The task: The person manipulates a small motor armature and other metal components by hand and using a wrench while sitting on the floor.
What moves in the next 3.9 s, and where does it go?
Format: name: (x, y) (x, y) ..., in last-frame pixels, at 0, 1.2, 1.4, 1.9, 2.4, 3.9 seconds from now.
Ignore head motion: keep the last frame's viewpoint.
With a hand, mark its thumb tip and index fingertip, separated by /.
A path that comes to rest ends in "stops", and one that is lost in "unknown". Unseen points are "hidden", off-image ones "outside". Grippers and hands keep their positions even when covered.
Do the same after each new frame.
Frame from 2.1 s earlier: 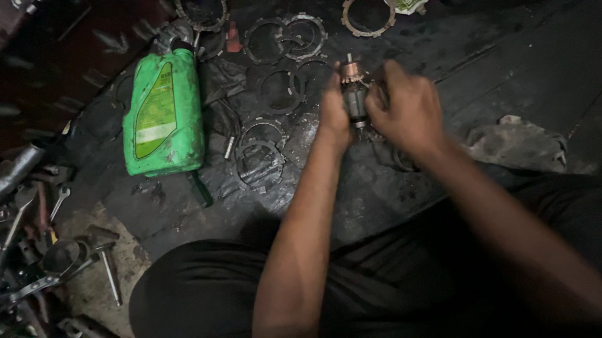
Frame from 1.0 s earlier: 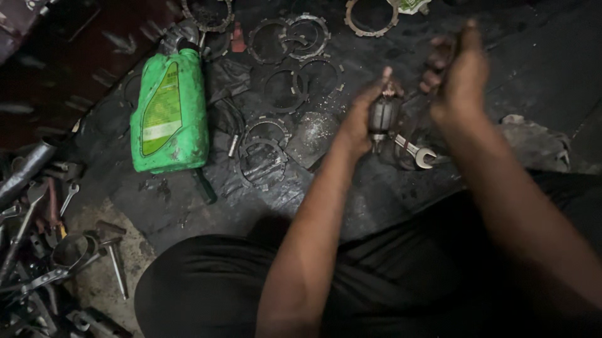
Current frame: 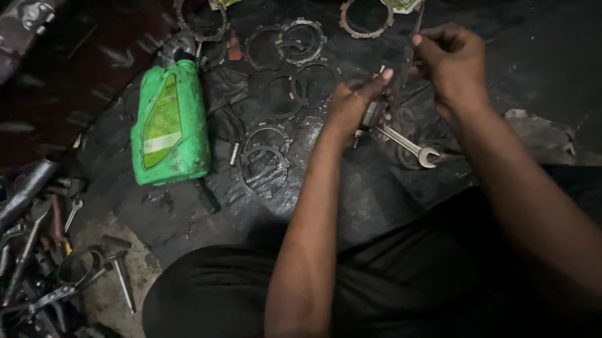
small motor armature with copper commutator: (373, 113) (352, 107) (334, 96) (332, 98) (336, 99) hidden
metal scissors: (406, 64) (404, 78) (403, 85) (379, 105) (382, 103) (384, 91)
left hand: (388, 75)/(386, 90) (349, 67)/(362, 77) (312, 56)/(330, 69) (306, 64)/(328, 73) (315, 64)/(337, 74) (341, 61)/(350, 82)
right hand: (417, 38)/(418, 40) (391, 76)/(393, 79) (386, 71)/(390, 74) (361, 93)/(364, 89) (368, 90)/(369, 92) (369, 87)/(376, 109)

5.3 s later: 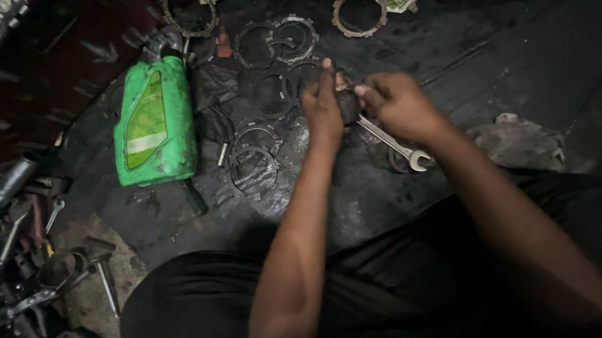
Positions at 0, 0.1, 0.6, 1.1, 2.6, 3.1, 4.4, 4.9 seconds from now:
small motor armature with copper commutator: (347, 103) (341, 102) (336, 88) (348, 92) (355, 91) (376, 112) (348, 101) (353, 104)
metal scissors: (371, 98) (364, 99) (376, 97) (374, 103) (381, 104) (487, 73) (368, 101) (371, 100)
left hand: (324, 68)/(344, 87) (317, 62)/(336, 82) (345, 62)/(344, 82) (344, 57)/(348, 69) (340, 64)/(353, 70) (352, 75)/(375, 91) (327, 69)/(349, 79) (334, 69)/(354, 83)
right hand: (357, 90)/(367, 105) (355, 93)/(367, 109) (361, 89)/(365, 109) (361, 87)/(365, 109) (368, 88)/(373, 113) outside/(527, 40) (363, 97)/(372, 105) (363, 97)/(372, 107)

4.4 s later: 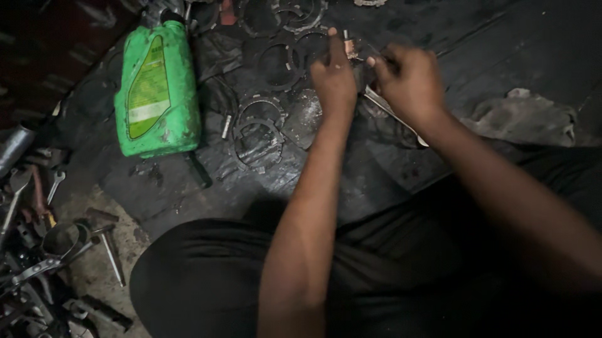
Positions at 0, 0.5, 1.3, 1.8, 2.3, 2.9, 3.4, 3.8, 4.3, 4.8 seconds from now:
small motor armature with copper commutator: (354, 68) (358, 71) (354, 70) (361, 72) (345, 71) (347, 66) (347, 65) (351, 68) (359, 65) (377, 82)
metal scissors: (374, 66) (378, 65) (380, 64) (392, 92) (383, 56) (380, 58) (374, 59) (379, 61) (389, 90) (409, 70)
left hand: (333, 31)/(355, 44) (340, 31)/(360, 49) (338, 33)/(353, 52) (343, 32)/(358, 52) (300, 37)/(334, 40) (320, 40)/(356, 45) (317, 34)/(344, 40) (327, 43)/(352, 44) (336, 46)/(354, 47) (343, 45)/(370, 50)
right hand: (370, 61)/(379, 71) (370, 61)/(378, 73) (366, 60)/(380, 67) (384, 31)/(390, 50) (368, 50)/(379, 57) (370, 53)/(380, 61) (365, 57)/(377, 65) (367, 58)/(373, 64) (373, 56)/(379, 71) outside/(425, 12)

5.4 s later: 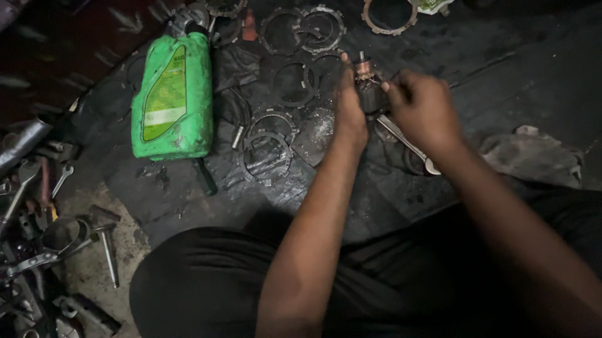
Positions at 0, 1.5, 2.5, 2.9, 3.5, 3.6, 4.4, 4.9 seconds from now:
small motor armature with copper commutator: (370, 92) (384, 92) (386, 107) (346, 98) (355, 100) (358, 99) (357, 111) (352, 108)
metal scissors: (392, 94) (424, 127) (434, 106) (436, 100) (475, 120) stops
large silver open-ended wrench: (402, 138) (402, 138) (402, 138) (402, 138) (407, 120) (413, 116) (421, 137) (431, 137)
left hand: (344, 62)/(369, 66) (385, 60)/(376, 72) (375, 82)/(386, 99) (360, 84)/(336, 96) (353, 94)/(341, 89) (356, 99)/(346, 88) (350, 99)/(339, 98) (344, 88)/(335, 98)
right hand: (386, 86)/(397, 92) (394, 92)/(397, 99) (445, 53)/(422, 77) (422, 86)/(429, 80) (395, 125)/(400, 120) (394, 121)/(396, 114) (387, 133)/(400, 120) (388, 135)/(400, 121)

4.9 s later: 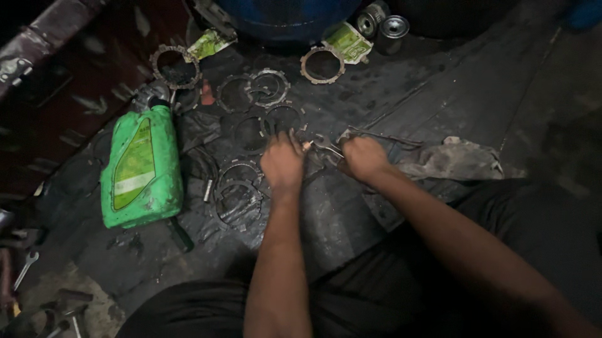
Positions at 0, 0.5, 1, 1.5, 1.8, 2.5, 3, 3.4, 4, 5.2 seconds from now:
large silver open-ended wrench: (345, 158) (345, 158) (357, 150) (360, 143) (345, 134) (373, 121) (329, 136) (338, 134) (320, 157) (341, 139)
left hand: (293, 132)/(288, 141) (293, 136)/(287, 141) (294, 136)/(285, 137) (294, 143)/(284, 144) (290, 135)/(283, 141) (276, 129)/(272, 132) (274, 130)/(267, 135) (274, 128)/(266, 133) (272, 127)/(265, 133) (273, 126)/(252, 128)
right hand: (340, 166)/(348, 153) (342, 165)/(349, 151) (346, 149)/(351, 145) (351, 145)/(354, 138) (339, 133)/(346, 125) (374, 107)/(394, 87) (332, 128)/(333, 125) (337, 131)/(335, 132) (319, 154)/(325, 154) (336, 125)/(335, 134)

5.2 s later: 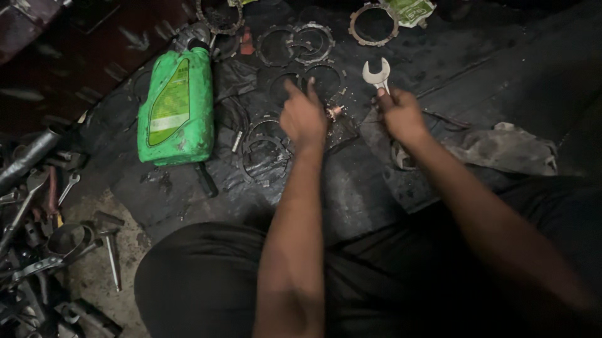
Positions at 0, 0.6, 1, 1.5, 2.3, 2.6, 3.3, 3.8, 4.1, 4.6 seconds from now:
large silver open-ended wrench: (388, 103) (359, 135) (366, 123) (374, 120) (358, 121) (358, 110) (410, 104) (359, 132) (359, 130) (386, 75)
left hand: (311, 82)/(287, 82) (311, 82)/(301, 91) (320, 94)/(307, 95) (313, 94)/(305, 107) (321, 102)/(313, 113) (314, 106)/(308, 112) stops
right hand: (378, 90)/(375, 100) (354, 128)/(360, 135) (357, 115)/(360, 120) (361, 114)/(363, 106) (345, 124)/(350, 114) (352, 111)/(360, 113) (401, 96)/(388, 105) (350, 119)/(349, 122) (349, 118)/(351, 121) (389, 80)/(382, 90)

